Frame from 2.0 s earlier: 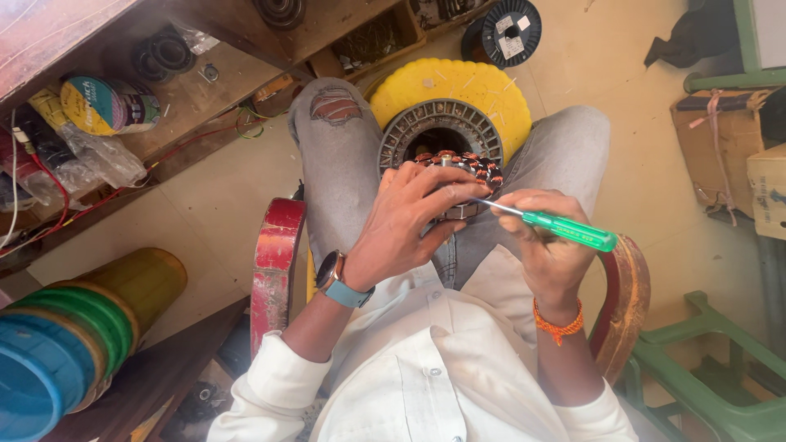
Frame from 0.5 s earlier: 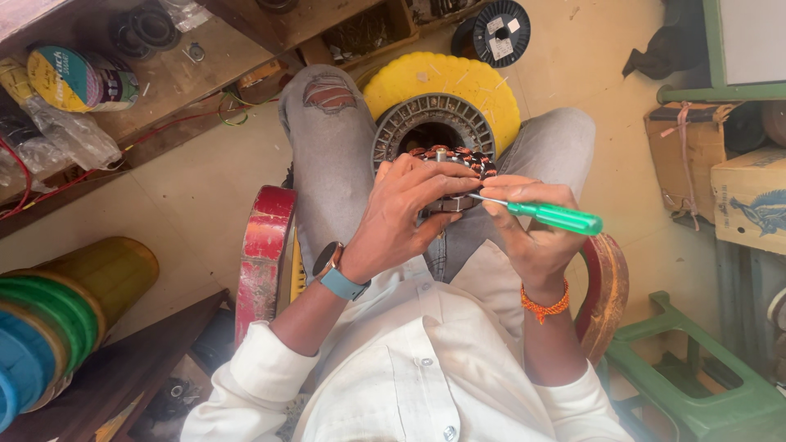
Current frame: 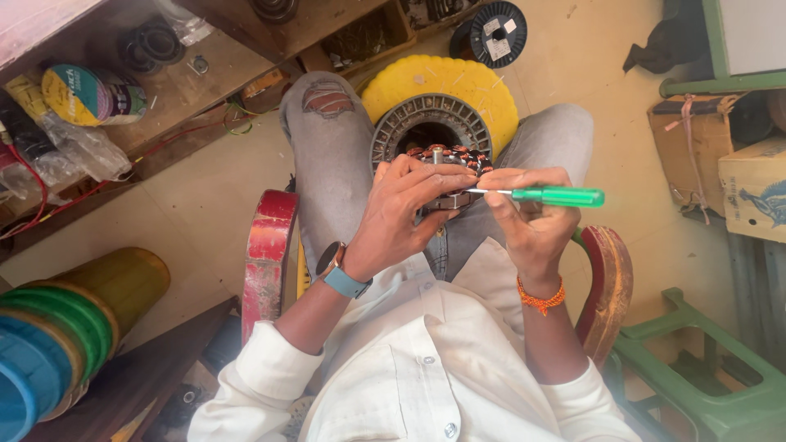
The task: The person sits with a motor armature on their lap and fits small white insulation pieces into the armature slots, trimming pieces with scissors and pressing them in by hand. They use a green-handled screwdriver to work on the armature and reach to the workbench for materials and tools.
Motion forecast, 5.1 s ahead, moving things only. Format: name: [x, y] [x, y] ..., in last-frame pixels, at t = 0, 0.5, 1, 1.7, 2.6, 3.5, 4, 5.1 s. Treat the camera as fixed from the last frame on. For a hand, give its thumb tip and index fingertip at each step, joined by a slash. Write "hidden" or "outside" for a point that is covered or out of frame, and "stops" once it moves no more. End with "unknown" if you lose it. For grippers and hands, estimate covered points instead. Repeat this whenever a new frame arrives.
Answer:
green-handled screwdriver: [538, 194] [551, 187] [556, 162] [535, 151] [546, 139] [552, 168] [535, 166] [505, 145]
copper-wound motor armature: [445, 176] [445, 176] [444, 158] [444, 146] [448, 135] [451, 159] [445, 154] [440, 143]
left hand: [449, 218]/[470, 181] [448, 199]/[463, 169] [451, 176]/[459, 136] [461, 164]/[466, 122] [461, 152]/[461, 117] [458, 174]/[467, 138] [454, 178]/[467, 122] [452, 162]/[464, 112]
right hand: [490, 188]/[514, 175] [510, 184]/[530, 170] [517, 156]/[532, 144] [498, 146]/[514, 137] [506, 136]/[520, 130] [517, 166]/[528, 152] [497, 159]/[512, 149] [476, 139]/[490, 131]

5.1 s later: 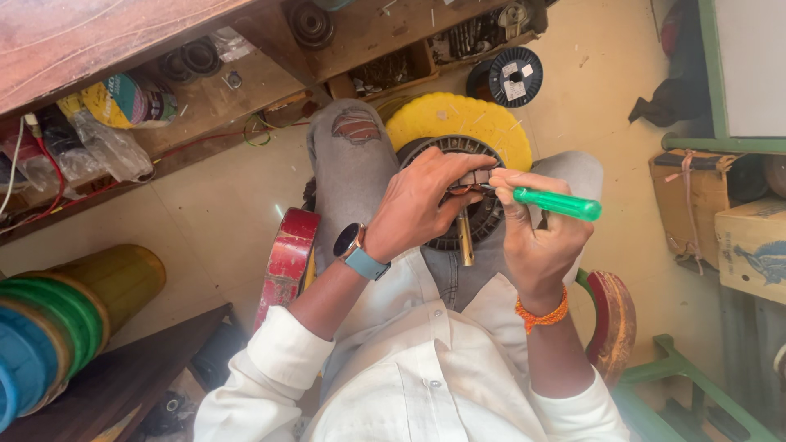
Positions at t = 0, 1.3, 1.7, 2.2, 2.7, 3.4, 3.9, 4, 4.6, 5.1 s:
green-handled screwdriver: [536, 198] outside stops
copper-wound motor armature: [464, 182] [458, 202] stops
small white insulation piece: hidden hidden hidden hidden hidden [495, 291] [485, 286] [486, 281] [418, 192] [397, 136]
left hand: [474, 201]/[492, 158] [445, 150]/[451, 123] [441, 148]/[447, 135] [442, 144]/[450, 138] [427, 157]/[434, 148] [490, 307]/[493, 287] [475, 293]/[479, 286] [479, 292]/[482, 284] [411, 194]/[413, 194] [390, 134]/[391, 129]
right hand: [502, 184]/[515, 177] outside outside outside [653, 67]/[670, 56] [500, 293]/[502, 289] [490, 286]/[495, 283] [490, 282]/[496, 281] [535, 186]/[529, 180] outside

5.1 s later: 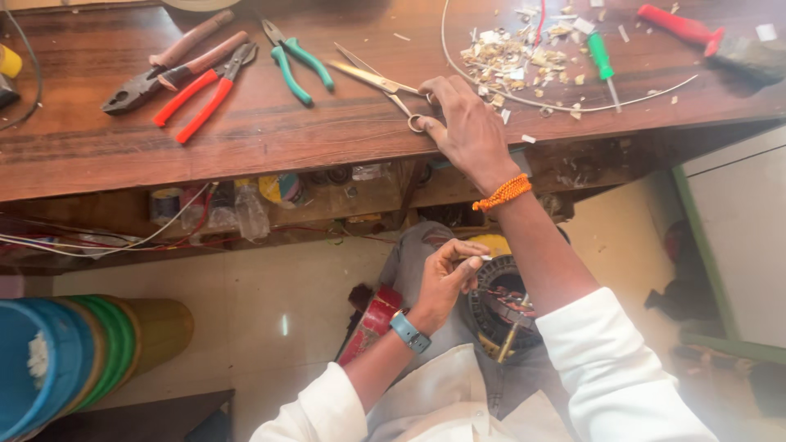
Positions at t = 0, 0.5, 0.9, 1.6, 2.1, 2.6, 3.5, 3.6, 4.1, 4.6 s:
metal scissors: [388, 87] [473, 188] [502, 282] [504, 294] [518, 169] [457, 104] [495, 284] [490, 284] [504, 284] [504, 286]
small white insulation piece: [485, 258] [469, 252] [479, 254] [477, 249] [471, 239] [466, 241] [478, 247] [479, 247] [488, 251] [488, 251]
left hand: [481, 255]/[481, 252] [461, 250]/[466, 246] [468, 257]/[473, 253] [464, 248]/[472, 246] [466, 243]/[472, 234] [463, 249]/[465, 235] [475, 256]/[475, 239] [478, 256]/[477, 238] [487, 258]/[485, 241] [486, 258]/[488, 242]
right hand: [412, 117]/[422, 83] [498, 233]/[493, 194] [528, 345]/[496, 312] [539, 358]/[507, 332] [529, 223]/[523, 208] [458, 123]/[460, 114] [493, 352]/[477, 301] [489, 363]/[475, 304] [501, 361]/[485, 311] [510, 365]/[488, 314]

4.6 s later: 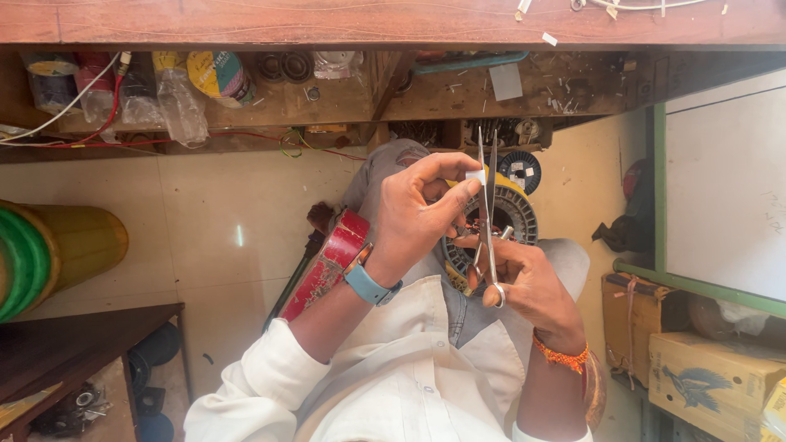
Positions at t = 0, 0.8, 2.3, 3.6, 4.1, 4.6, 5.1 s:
copper-wound motor armature: [497, 244] [497, 244] [497, 244] [496, 237] [501, 227] [504, 230] [502, 234]
metal scissors: [486, 219] [485, 213] outside hidden hidden hidden hidden
small white insulation piece: [475, 177] [472, 173] [423, 145] [527, 250] [520, 236] [523, 232] [525, 242]
left hand: [472, 185]/[476, 166] [469, 182]/[473, 163] [419, 154]/[425, 139] [502, 252]/[518, 227] [507, 243]/[526, 218] [508, 243]/[531, 218] [509, 245]/[519, 220]
right hand: [482, 303]/[461, 245] [478, 296]/[463, 246] outside [533, 253]/[542, 252] [525, 239]/[533, 236] [530, 242]/[535, 232] [531, 254]/[537, 247]

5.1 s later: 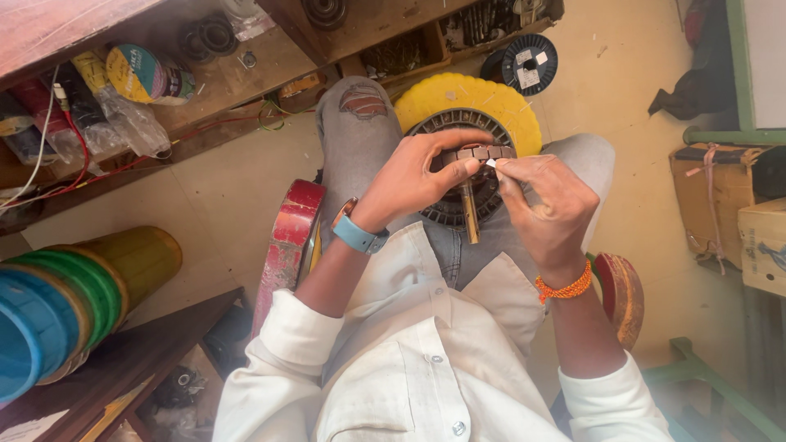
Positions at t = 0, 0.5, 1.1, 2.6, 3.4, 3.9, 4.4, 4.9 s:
copper-wound motor armature: [472, 157] [479, 166] [477, 167] [471, 194] [464, 191] [467, 192] [456, 191] [469, 186]
left hand: [475, 169]/[486, 134] [483, 178]/[492, 151] [486, 182]/[488, 151] [481, 225]/[471, 208] [470, 224]/[470, 208] [468, 222]/[481, 203] [457, 226]/[463, 212] [478, 211]/[468, 174]
right hand: [503, 173]/[505, 164] [504, 184]/[505, 171] [500, 183]/[497, 174] [484, 223]/[494, 199] [536, 226]/[531, 215] [513, 231]/[503, 222] [497, 237]/[487, 227] [517, 224]/[508, 211]

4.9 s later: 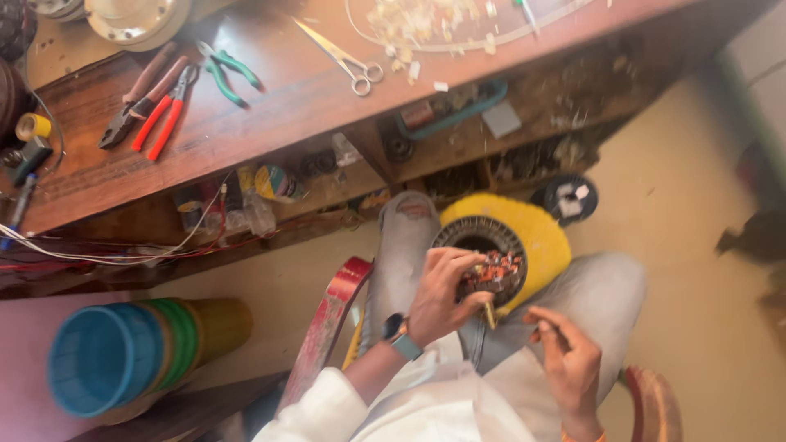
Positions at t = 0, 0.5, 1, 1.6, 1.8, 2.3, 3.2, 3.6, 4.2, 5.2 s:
metal scissors: [339, 56] [339, 56] [339, 56] [339, 56] [339, 56] [339, 56] [339, 56] [339, 56] [339, 56] [432, 203]
small white insulation piece: hidden hidden hidden hidden hidden hidden [405, 225] [409, 220] [406, 216] [389, 215]
left hand: [491, 296]/[481, 262] [373, 214]/[371, 211] [415, 239]/[411, 236] [412, 230]/[410, 231] [411, 228]/[409, 229] [410, 224]/[413, 229] [412, 229]/[412, 224] [410, 225]/[408, 222] [407, 219]/[404, 215] [379, 213]/[387, 207]
right hand: [542, 324]/[534, 312] [588, 256]/[581, 243] [453, 30]/[456, 23] [424, 0]/outside outside outside [411, 219]/[416, 213] [421, 5]/outside [415, 2]/outside [448, 264]/[436, 241]

